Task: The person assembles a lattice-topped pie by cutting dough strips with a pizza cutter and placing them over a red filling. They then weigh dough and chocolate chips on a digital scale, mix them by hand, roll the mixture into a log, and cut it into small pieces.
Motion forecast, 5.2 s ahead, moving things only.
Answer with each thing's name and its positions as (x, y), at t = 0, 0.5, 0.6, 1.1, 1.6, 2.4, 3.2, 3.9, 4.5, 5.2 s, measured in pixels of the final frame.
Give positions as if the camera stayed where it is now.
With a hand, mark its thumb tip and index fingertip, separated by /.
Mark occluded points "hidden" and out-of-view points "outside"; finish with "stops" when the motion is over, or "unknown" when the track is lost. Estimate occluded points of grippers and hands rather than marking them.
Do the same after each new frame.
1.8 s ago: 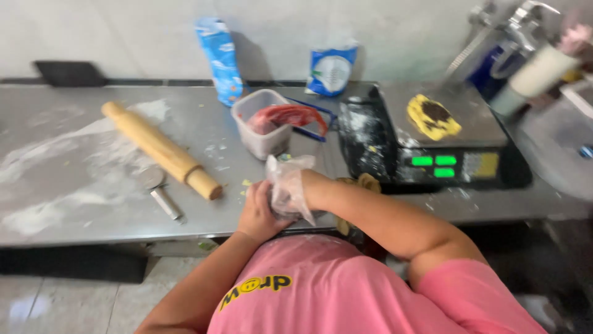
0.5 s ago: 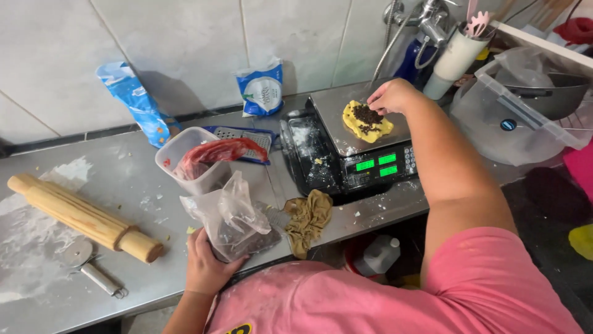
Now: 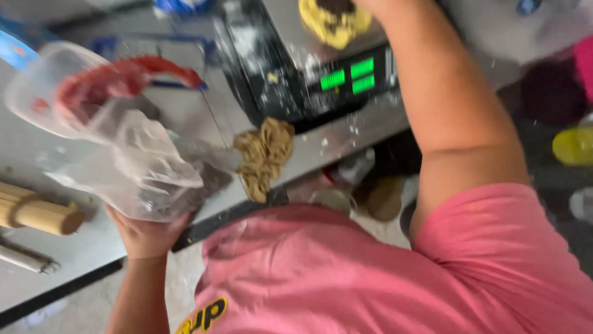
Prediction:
clear plastic bag of chocolate chips: (148, 176) (130, 194) (134, 191) (157, 179) (176, 173) (130, 234) (106, 310) (133, 205) (146, 208) (148, 209)
left hand: (193, 213)/(120, 211) (193, 227)/(128, 221) (191, 228)/(124, 224) (185, 234)/(123, 202) (116, 189)/(120, 177) (32, 219)/(62, 232) outside (54, 208)/(69, 200) (96, 214)/(116, 214) (86, 214)/(116, 209)

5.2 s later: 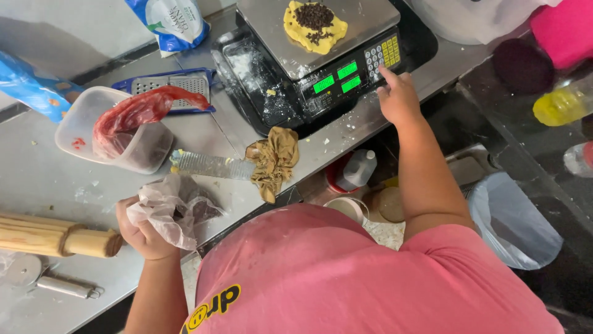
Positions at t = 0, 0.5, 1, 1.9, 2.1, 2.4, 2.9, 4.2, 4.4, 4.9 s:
clear plastic bag of chocolate chips: (176, 212) (176, 211) (167, 208) (160, 151) stops
yellow dough with chocolate chips: (315, 25) (315, 25) (315, 25) (315, 25) (315, 25) (315, 25) (315, 25) (326, 20) (328, 16) (311, 21)
left hand: (127, 212)/(151, 208) (128, 211)/(149, 207) (120, 197)/(137, 212) (192, 131)/(177, 97) (222, 116)/(213, 89) (254, 90)/(248, 75) (279, 43)/(281, 33) (329, 56)/outside (330, 44)/outside (318, 27)/outside
right hand: (379, 90)/(380, 69) (379, 91)/(378, 73) (377, 93)/(380, 81) (398, 45)/(401, 29) (397, 39)/(398, 21) (379, 37)/(380, 18) (347, 39)/(340, 21) (349, 35)/(348, 21) (345, 32)/(346, 11) outside/(315, 1)

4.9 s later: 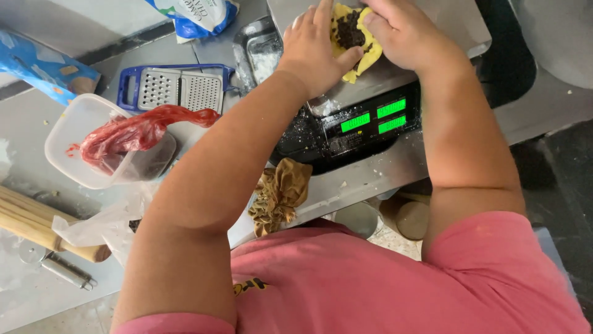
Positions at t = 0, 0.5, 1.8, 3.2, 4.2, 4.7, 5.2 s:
yellow dough with chocolate chips: (354, 39) (344, 47) (351, 44) (328, 12) hidden hidden hidden
left hand: (360, 51)/outside (359, 65)/(333, 21) (348, 38)/(321, 4) (306, 19)/outside (379, 47)/outside (304, 88)/(339, 61) (317, 62)/(329, 62)
right hand: (369, 15)/(365, 11) (340, 16)/(333, 15) (361, 22)/(353, 0) (320, 19)/(334, 7) unknown

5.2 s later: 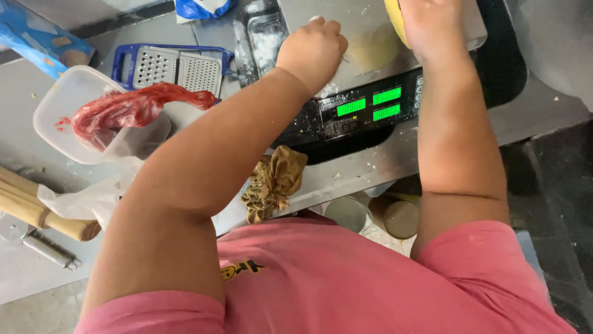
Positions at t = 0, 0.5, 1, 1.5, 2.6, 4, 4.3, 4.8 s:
yellow dough with chocolate chips: hidden (402, 1) (336, 72) (172, 193) outside outside outside outside
left hand: (317, 53)/(328, 54) (293, 53)/(307, 44) (44, 309)/(39, 302) outside outside outside outside outside

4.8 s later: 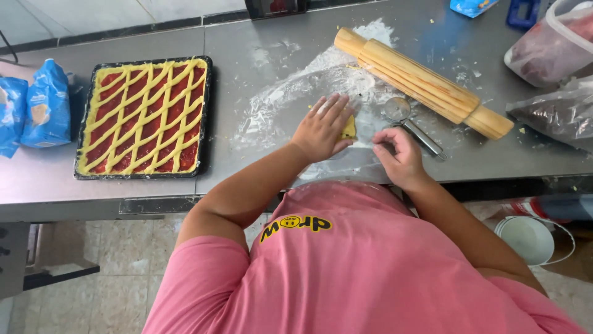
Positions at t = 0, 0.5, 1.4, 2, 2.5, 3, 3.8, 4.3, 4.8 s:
yellow dough with chocolate chips: (343, 125) (356, 113) (327, 119) (311, 114) (341, 110) (342, 108) (312, 107) (316, 97) (319, 93)
left hand: (356, 142)/(351, 108) (371, 108)/(352, 106) (382, 125)/(366, 113) (309, 88)/(306, 100) (364, 119)/(343, 108) (354, 92)/(344, 95) (372, 108)/(351, 108) (301, 68)/(307, 78) (351, 89)/(326, 86)

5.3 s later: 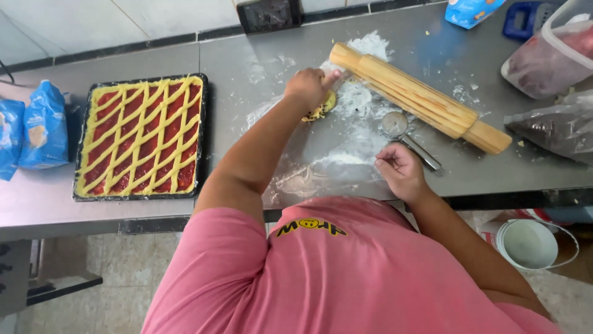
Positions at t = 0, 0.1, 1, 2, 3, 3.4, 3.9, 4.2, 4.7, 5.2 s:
yellow dough with chocolate chips: (321, 106) (323, 106) (318, 108) (300, 114) (287, 111) (291, 123) (303, 114) (308, 110) (277, 116) (279, 118)
left hand: (341, 76)/(322, 87) (336, 84)/(322, 97) (327, 76)/(328, 90) (352, 107)/(329, 112) (333, 134)/(327, 122) (299, 115)/(297, 111) (322, 110)/(312, 102) (321, 104)/(308, 96) (330, 112)/(315, 94) (325, 131)/(312, 108)

